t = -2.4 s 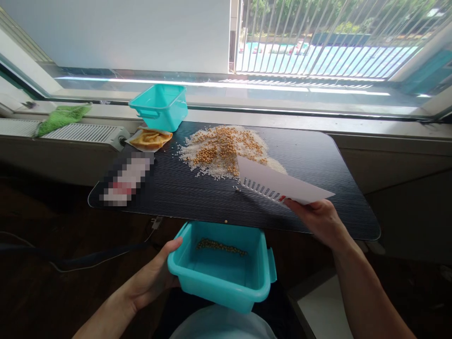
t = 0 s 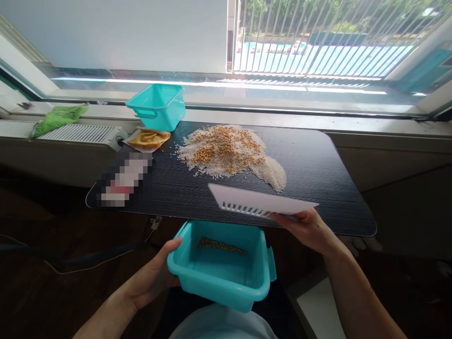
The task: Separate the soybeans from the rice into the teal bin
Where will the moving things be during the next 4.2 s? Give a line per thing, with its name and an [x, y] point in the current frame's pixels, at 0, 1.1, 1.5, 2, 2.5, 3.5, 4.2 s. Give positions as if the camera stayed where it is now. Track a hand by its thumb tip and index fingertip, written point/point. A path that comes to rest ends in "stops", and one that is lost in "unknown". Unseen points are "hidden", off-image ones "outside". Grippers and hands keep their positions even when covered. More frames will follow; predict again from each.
teal plastic bin: [220, 265] [221, 264] [221, 264] [221, 263] [220, 264] [196, 255] [218, 265]
white slotted card: [256, 202] [262, 172] [261, 171] [256, 176] [254, 176] [199, 203] [245, 182]
left hand: [181, 233]/[199, 238] [181, 233]/[199, 237] [181, 233]/[198, 237] [183, 232]/[199, 238] [180, 234]/[198, 240] [153, 238]/[174, 239] [179, 237]/[196, 240]
right hand: [272, 213]/[266, 210] [270, 189]/[267, 186] [269, 189]/[266, 187] [267, 194]/[264, 191] [264, 195]/[261, 192] [219, 211]/[214, 212] [256, 199]/[249, 195]

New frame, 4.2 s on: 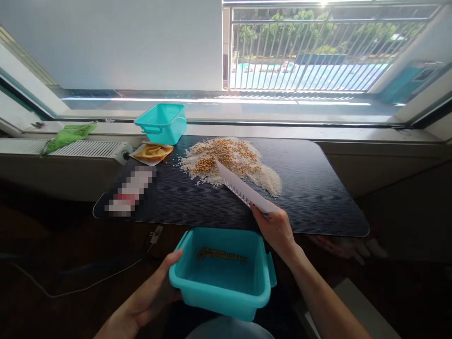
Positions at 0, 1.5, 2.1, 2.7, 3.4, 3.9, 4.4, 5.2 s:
teal plastic bin: [221, 272] [224, 272] [225, 272] [225, 271] [226, 271] [222, 272] [203, 266] [209, 263]
white slotted card: [244, 189] [251, 180] [261, 193] [253, 213] [247, 180] [243, 181] [214, 196] [267, 173]
left hand: [183, 244]/[199, 248] [186, 242]/[200, 248] [186, 241]/[202, 248] [187, 242]/[202, 249] [187, 244]/[203, 247] [182, 243]/[199, 248] [163, 246]/[182, 248] [168, 241]/[192, 247]
right hand: [254, 205]/[247, 201] [260, 195]/[256, 193] [269, 209]/[264, 204] [268, 225]/[261, 222] [257, 196]/[255, 195] [253, 197]/[250, 194] [229, 206]/[223, 202] [267, 187]/[269, 185]

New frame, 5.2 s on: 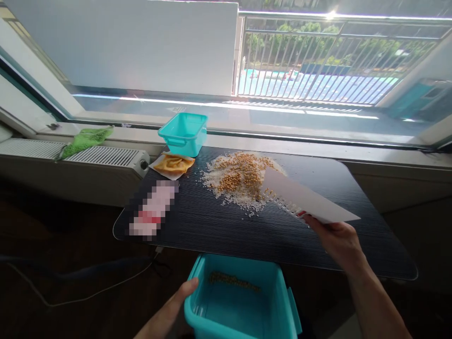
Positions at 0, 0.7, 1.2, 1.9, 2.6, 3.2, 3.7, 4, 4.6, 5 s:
teal plastic bin: [240, 301] [271, 303] [267, 303] [269, 308] [268, 306] [259, 303] [255, 302] [254, 301] [249, 301] [248, 302]
white slotted card: [300, 199] [277, 200] [276, 198] [285, 207] [302, 238] [276, 208] [273, 219] [264, 227] [252, 231] [288, 213]
left hand: [196, 274]/[215, 275] [224, 279]/[240, 281] [220, 275]/[236, 277] [223, 276]/[237, 277] [224, 277]/[236, 276] [215, 278]/[227, 278] [212, 277]/[225, 276] [211, 278]/[223, 277] [208, 278]/[219, 276] [208, 277]/[217, 275]
right hand: [302, 215]/[301, 212] [289, 212]/[282, 208] [291, 211]/[283, 209] [299, 222]/[291, 218] [317, 253]/[307, 246] [291, 223]/[284, 221] [290, 233]/[281, 229] [284, 241]/[274, 233] [270, 251]/[258, 242] [294, 234]/[287, 231]

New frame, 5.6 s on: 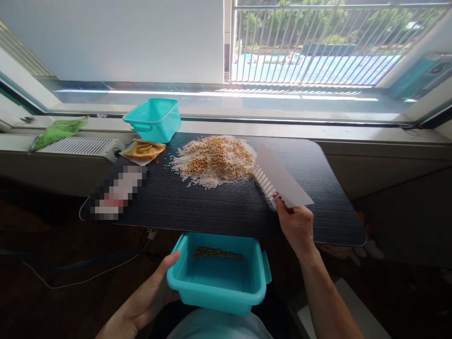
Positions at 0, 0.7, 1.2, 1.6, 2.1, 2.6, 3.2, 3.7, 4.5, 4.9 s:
white slotted card: [278, 181] [265, 187] [241, 214] [271, 187] [267, 186] [268, 196] [265, 194] [242, 198] [288, 183] [280, 192]
right hand: [276, 196]/[274, 198] [268, 206]/[263, 202] [256, 231]/[248, 223] [274, 205]/[271, 202] [271, 204]/[269, 201] [273, 214]/[269, 210] [272, 211]/[268, 207] [254, 213]/[249, 208] [290, 200]/[288, 196] [284, 209]/[281, 206]

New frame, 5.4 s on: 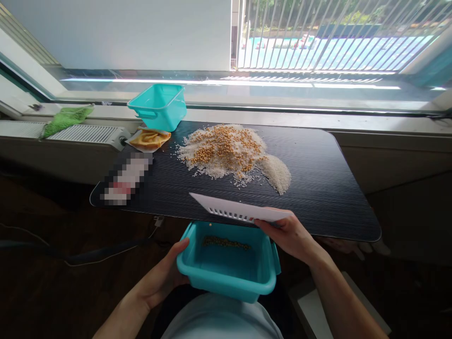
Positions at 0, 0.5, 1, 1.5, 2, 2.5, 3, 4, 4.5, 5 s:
teal plastic bin: [227, 261] [226, 260] [227, 261] [228, 261] [228, 260] [228, 260] [227, 261] [222, 259] [208, 256] [207, 255]
white slotted card: [237, 210] [274, 176] [268, 174] [258, 182] [252, 201] [263, 196] [267, 170] [242, 174] [218, 192] [207, 214]
left hand: [189, 236]/[205, 239] [189, 235]/[203, 236] [190, 236]/[203, 236] [188, 236]/[204, 239] [189, 235]/[205, 239] [189, 235]/[205, 238] [190, 236]/[203, 236] [184, 235]/[199, 236] [167, 237]/[185, 238] [166, 239]/[183, 238]
right hand: [258, 221]/[251, 220] [278, 195]/[276, 191] [274, 193]/[271, 190] [268, 198]/[264, 195] [267, 215]/[259, 209] [273, 213]/[267, 208] [273, 188]/[272, 187] [255, 189]/[251, 188] [237, 198]/[233, 197] [232, 218]/[227, 221]

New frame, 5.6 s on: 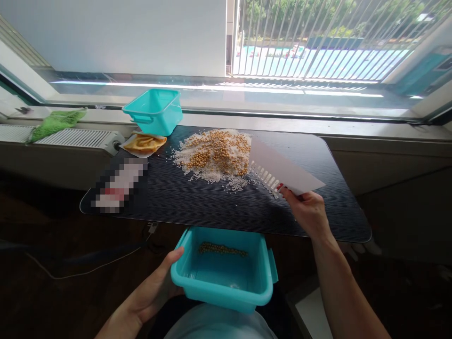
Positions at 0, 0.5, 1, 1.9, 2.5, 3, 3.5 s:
white slotted card: [279, 170] [271, 176] [275, 184] [270, 179] [270, 189] [270, 196] [266, 194]
right hand: [279, 188]/[279, 184] [274, 194]/[272, 190] [279, 202]/[277, 197] [274, 196]/[272, 193] [277, 208]/[274, 206] [278, 215]/[274, 212] [274, 215]/[270, 212]

